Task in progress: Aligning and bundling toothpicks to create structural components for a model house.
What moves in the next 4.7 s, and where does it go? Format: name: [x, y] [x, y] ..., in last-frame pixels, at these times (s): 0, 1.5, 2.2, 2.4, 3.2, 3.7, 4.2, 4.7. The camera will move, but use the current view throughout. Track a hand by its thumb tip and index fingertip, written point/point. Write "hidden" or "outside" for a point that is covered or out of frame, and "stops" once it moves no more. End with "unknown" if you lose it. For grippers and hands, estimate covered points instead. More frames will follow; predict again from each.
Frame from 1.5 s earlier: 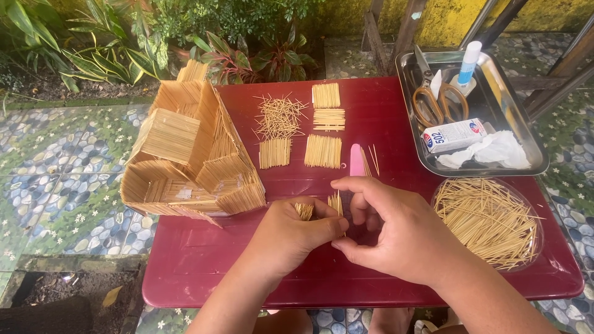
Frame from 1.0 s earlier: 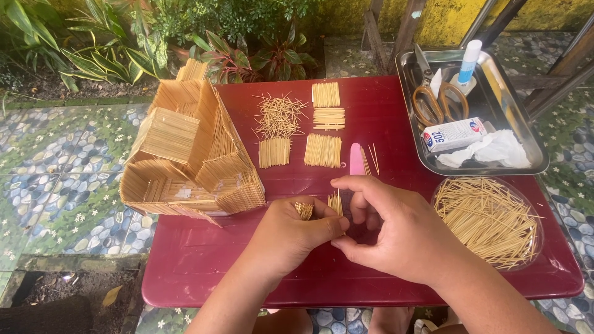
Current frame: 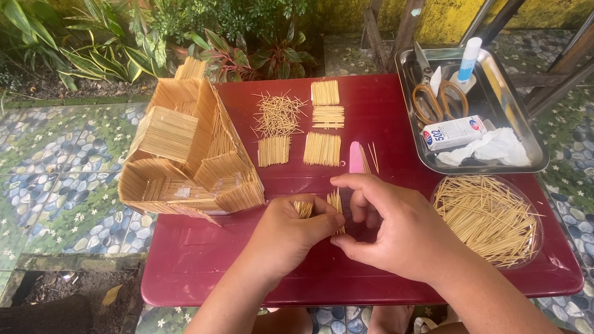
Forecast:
bundle of toothpicks: [303, 209] [304, 208] [306, 209] [317, 218] [329, 231] [330, 232] [331, 232] [327, 227]
left hand: [341, 219]/[339, 229] [334, 210]/[337, 219] [335, 214]/[341, 218] [337, 227]/[340, 234] [341, 252]/[340, 254] [340, 255]/[329, 256] [341, 255]/[330, 255] [355, 234]/[355, 244]
right hand: [340, 245]/[334, 187] [393, 176]/[389, 158] [367, 185]/[352, 174] [340, 216]/[337, 212] [350, 228]/[355, 233] [352, 229]/[354, 235] [353, 230]/[358, 236] [364, 221]/[370, 225]

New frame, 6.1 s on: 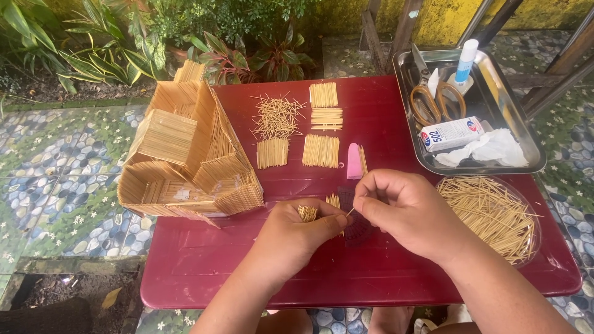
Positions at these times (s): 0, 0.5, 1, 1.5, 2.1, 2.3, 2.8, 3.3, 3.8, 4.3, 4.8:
single toothpick: [351, 212] [343, 195] [342, 197] stops
left hand: [347, 218]/[348, 225] [340, 209]/[332, 216] [341, 208]/[336, 218] [341, 208]/[334, 218] [342, 208]/[336, 218] [342, 208]/[337, 218] [342, 209]/[338, 218] [342, 209]/[336, 218] [343, 208]/[337, 219] stops
right hand: [356, 203]/[360, 215] [348, 225]/[345, 184] [338, 241]/[338, 178] [336, 241]/[338, 178] [337, 241]/[337, 178] stops

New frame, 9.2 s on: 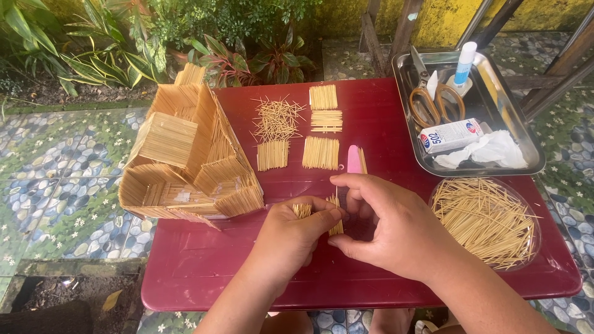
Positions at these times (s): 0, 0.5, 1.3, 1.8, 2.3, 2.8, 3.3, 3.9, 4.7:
bundle of toothpicks: [302, 211] [302, 211] [303, 211] [304, 211] [304, 211] [305, 213] [319, 223] [303, 217] [312, 221]
single toothpick: [336, 201] [336, 203] [338, 202] [338, 202] [339, 202] [340, 204] [348, 219] hidden hidden
left hand: [340, 211]/[337, 220] [339, 210]/[336, 221] [343, 213]/[335, 221] [341, 214]/[336, 222] [340, 212]/[339, 223] [342, 215]/[340, 222] [343, 227]/[340, 231] [318, 225]/[303, 242] [326, 228]/[325, 223]
right hand: [338, 244]/[333, 182] [337, 244]/[334, 184] [337, 243]/[334, 184] [337, 245]/[334, 183] [338, 243]/[334, 184] [358, 213]/[349, 200] [357, 216]/[356, 221] [353, 214]/[352, 211] [354, 216]/[352, 211]

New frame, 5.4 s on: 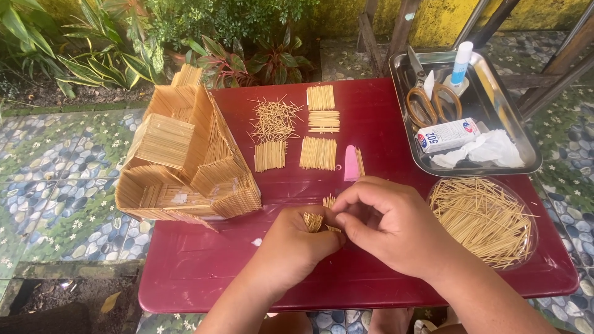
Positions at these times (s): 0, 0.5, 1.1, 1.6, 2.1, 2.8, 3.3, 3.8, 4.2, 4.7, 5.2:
bundle of toothpicks: [312, 222] [319, 228] [321, 230] [326, 234] stops
left hand: [339, 238]/[342, 243] [342, 243]/[324, 248] [344, 246]/[329, 252] [344, 255]/[330, 255] [345, 255]/[331, 256] [344, 259]/[329, 257] [344, 259]/[333, 257] [344, 260]/[327, 259] [343, 261]/[325, 258] [345, 263]/[325, 259] [343, 261]/[333, 260]
right hand: [337, 221]/[333, 219] [337, 225]/[337, 227] [339, 228]/[340, 233] [345, 231]/[348, 236] [346, 231]/[346, 235] [348, 234]/[354, 240] [349, 236]/[353, 240] [348, 233]/[352, 240] [348, 235]/[352, 240] [351, 234]/[354, 240] [347, 235]/[349, 240]

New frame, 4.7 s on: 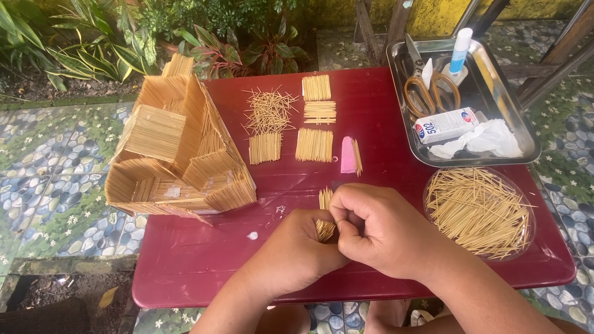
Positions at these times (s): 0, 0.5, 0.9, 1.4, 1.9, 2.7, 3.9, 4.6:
bundle of toothpicks: [325, 229] [323, 229] [324, 229] [323, 229] [323, 228] [311, 215] [293, 204] [295, 205]
single toothpick: hidden hidden hidden hidden [334, 227] [330, 208] [334, 188] [332, 193]
left hand: [341, 255]/[321, 252] [340, 254]/[330, 253] [342, 254]/[325, 254] [340, 256]/[323, 253] [345, 249]/[334, 254] [345, 210]/[339, 235] [337, 203]/[327, 213] [337, 205]/[330, 214]
right hand: [348, 227]/[351, 233] [344, 228]/[346, 232] [344, 228]/[348, 233] [344, 228]/[349, 234] [350, 225]/[353, 229] [332, 202]/[331, 207] [332, 233]/[331, 172] [335, 236]/[327, 176]

